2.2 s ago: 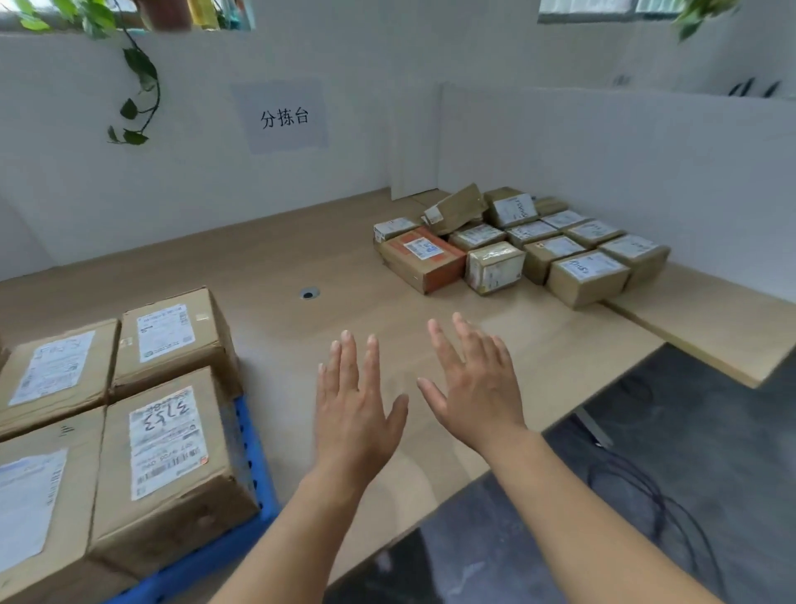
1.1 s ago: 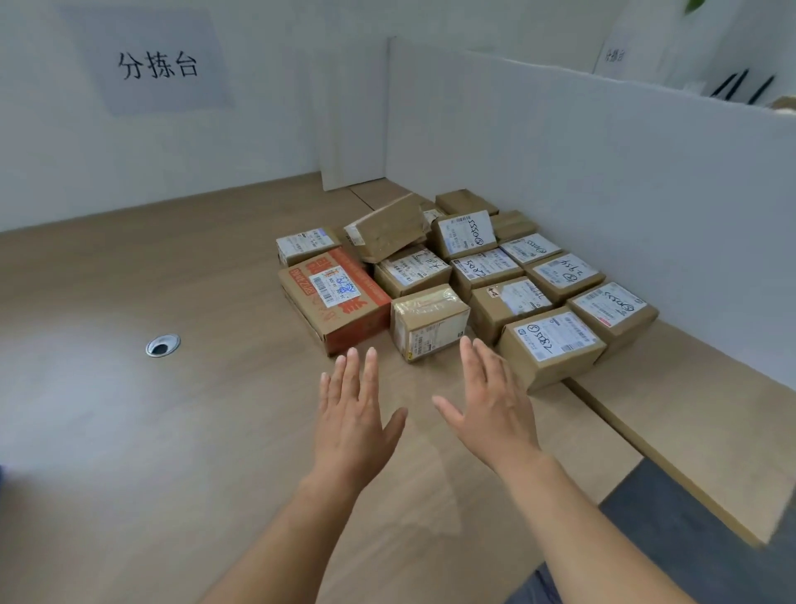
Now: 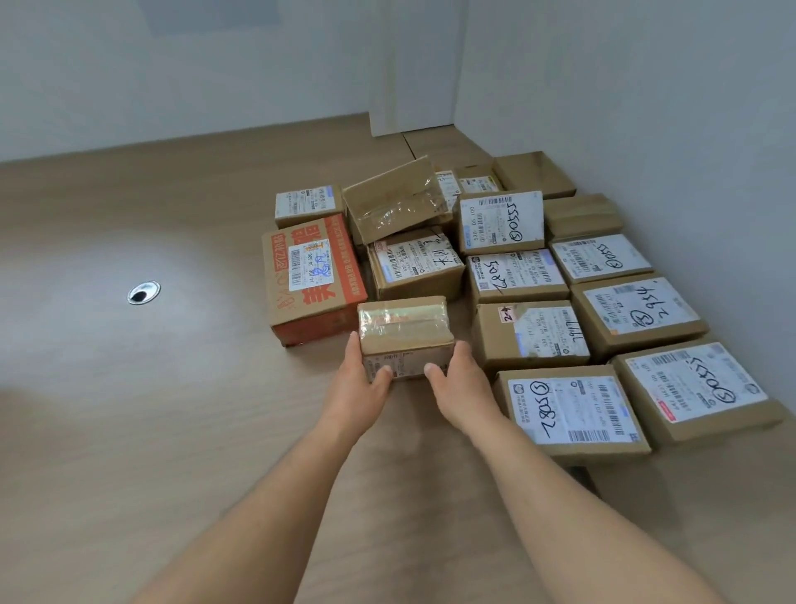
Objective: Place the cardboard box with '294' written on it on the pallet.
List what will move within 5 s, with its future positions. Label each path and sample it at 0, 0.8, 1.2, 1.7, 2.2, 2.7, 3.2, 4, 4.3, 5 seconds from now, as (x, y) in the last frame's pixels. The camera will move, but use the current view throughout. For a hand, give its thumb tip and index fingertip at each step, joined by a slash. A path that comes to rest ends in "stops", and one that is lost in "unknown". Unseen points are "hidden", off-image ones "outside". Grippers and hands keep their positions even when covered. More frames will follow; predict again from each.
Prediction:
small taped cardboard box with white label: (405, 336) (395, 374) (367, 380) (242, 404) outside outside outside outside outside outside
left hand: (386, 366)/(376, 331) (380, 412)/(361, 361) (342, 434)/(321, 377) (173, 504)/(143, 440) outside unknown
right hand: (430, 362)/(445, 354) (409, 417)/(422, 369) (390, 429)/(407, 347) (244, 477)/(260, 370) outside outside unknown

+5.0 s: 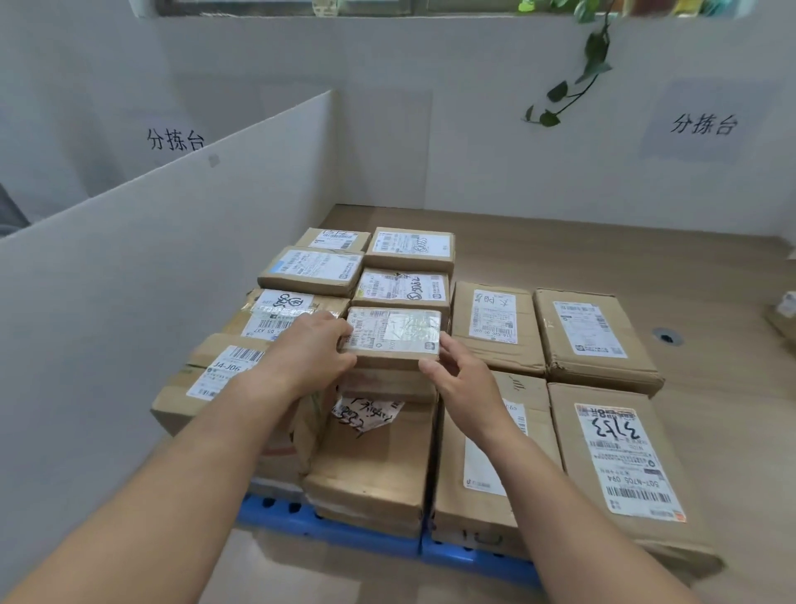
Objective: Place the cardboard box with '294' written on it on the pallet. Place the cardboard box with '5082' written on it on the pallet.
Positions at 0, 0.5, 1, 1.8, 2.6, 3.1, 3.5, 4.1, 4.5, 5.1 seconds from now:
left hand: (354, 347)/(351, 328) (360, 347)/(350, 317) (458, 347)/(451, 323) outside outside outside outside outside outside outside
right hand: (417, 359)/(429, 329) (424, 357)/(436, 327) (514, 361)/(521, 326) outside outside outside outside outside outside outside

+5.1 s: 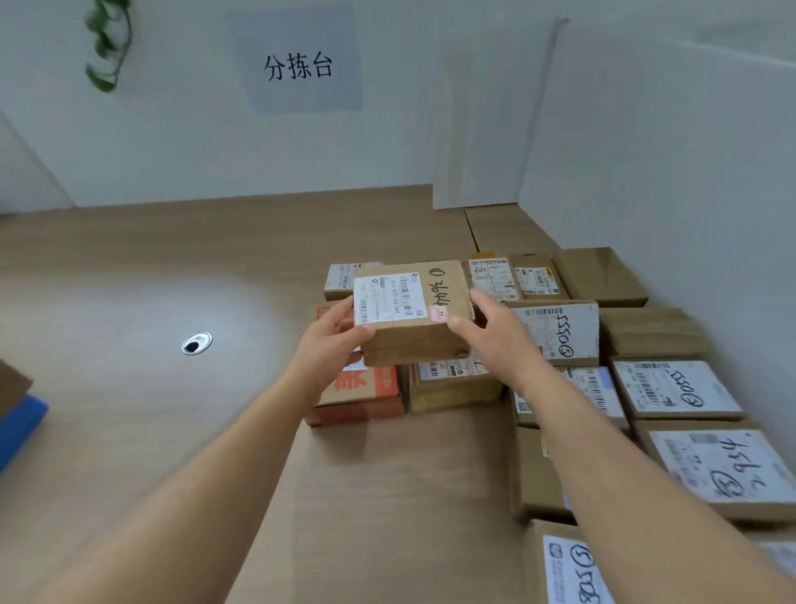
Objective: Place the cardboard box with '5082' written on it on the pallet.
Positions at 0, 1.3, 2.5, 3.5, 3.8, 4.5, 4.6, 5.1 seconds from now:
cardboard box marked 3644: (412, 309) outside outside outside outside outside stops
right hand: (448, 315)/(447, 293) outside outside outside outside outside outside outside

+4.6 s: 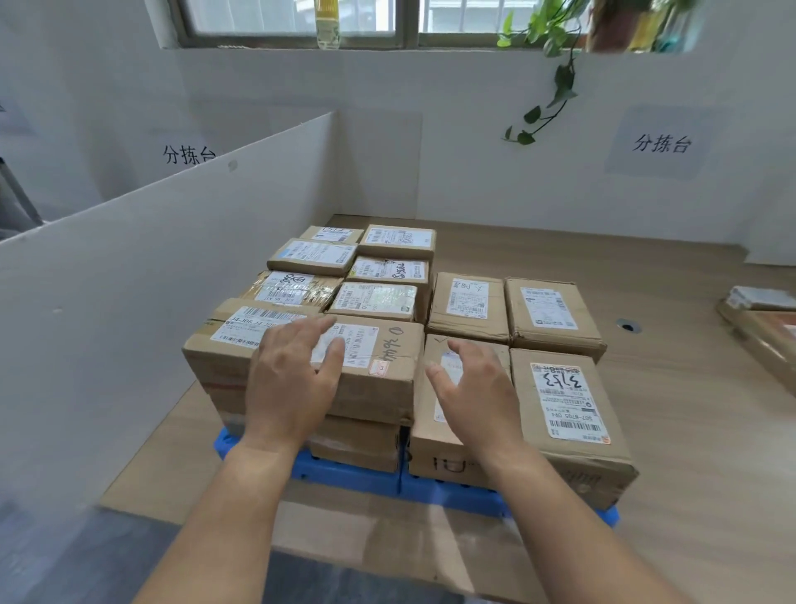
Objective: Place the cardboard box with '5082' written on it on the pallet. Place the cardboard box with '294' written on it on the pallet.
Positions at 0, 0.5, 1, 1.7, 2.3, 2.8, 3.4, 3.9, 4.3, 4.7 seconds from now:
left hand: (339, 336)/(333, 314) (517, 406)/(512, 392) (765, 512)/(704, 452) outside outside outside outside outside outside outside
right hand: (431, 357)/(448, 330) (543, 426)/(553, 395) (765, 519)/(785, 467) outside outside outside outside outside outside outside

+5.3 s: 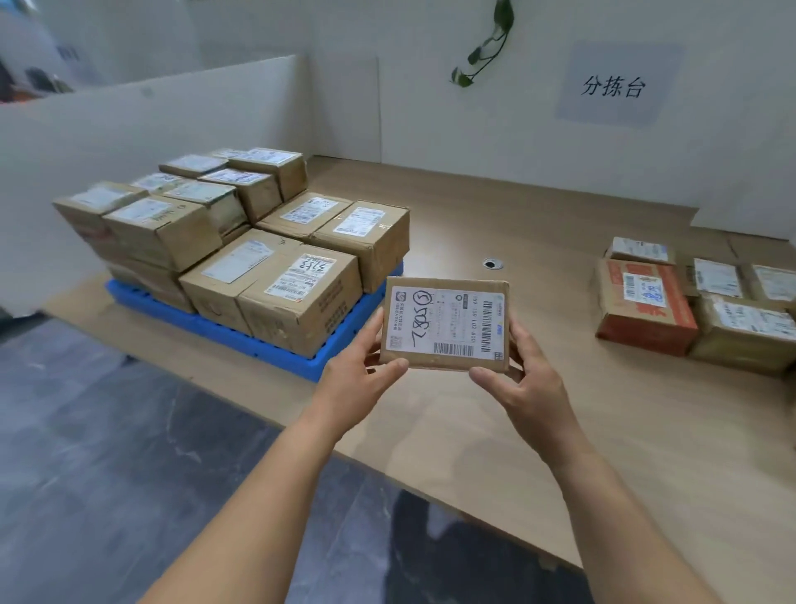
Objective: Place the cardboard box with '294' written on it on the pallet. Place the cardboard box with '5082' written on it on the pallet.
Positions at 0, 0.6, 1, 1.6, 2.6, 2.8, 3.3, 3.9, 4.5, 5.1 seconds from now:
cardboard box marked 5082: (446, 324) (364, 262) (361, 215) (317, 169) (310, 180) stops
left hand: (406, 359)/(387, 300) (327, 288)/(313, 242) (327, 229)/(322, 194) (287, 169)/(293, 154) (283, 170)/(291, 166) (282, 170)/(292, 164) (293, 160)/(306, 146) (327, 223)/(340, 205) (462, 348)/(469, 313) (678, 432)/(682, 366)
right hand: (472, 371)/(499, 308) (384, 293)/(407, 244) (374, 237)/(398, 203) (318, 180)/(338, 162) (317, 200)/(323, 186) (325, 207)/(323, 197) (326, 171)/(337, 156) (361, 238)/(379, 206) (493, 372)/(523, 329) (710, 464)/(769, 437)

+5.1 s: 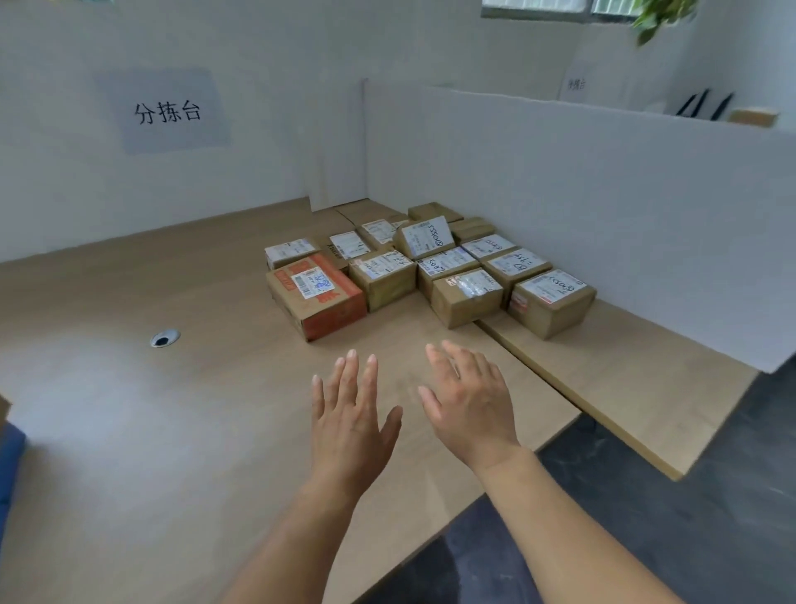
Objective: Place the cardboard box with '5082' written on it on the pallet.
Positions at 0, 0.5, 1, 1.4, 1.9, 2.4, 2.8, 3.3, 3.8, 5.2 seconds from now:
cardboard box with red 2-4 sticker: (466, 296) (466, 296) (466, 296) (464, 296) (464, 301) (439, 304) (381, 328) (228, 430) outside outside
left hand: (398, 395)/(368, 344) (443, 326)/(417, 295) (454, 309)/(428, 291) (455, 292)/(434, 293) (463, 306)/(433, 287) (448, 324)/(411, 295) (386, 361)/(345, 327) (218, 503)/(135, 462) outside outside
right hand: (426, 397)/(436, 354) (457, 331)/(463, 300) (493, 285)/(501, 268) (489, 284)/(493, 289) (493, 301)/(489, 280) (474, 308)/(466, 276) (426, 334)/(407, 295) (284, 440)/(268, 367) outside/(36, 507) outside

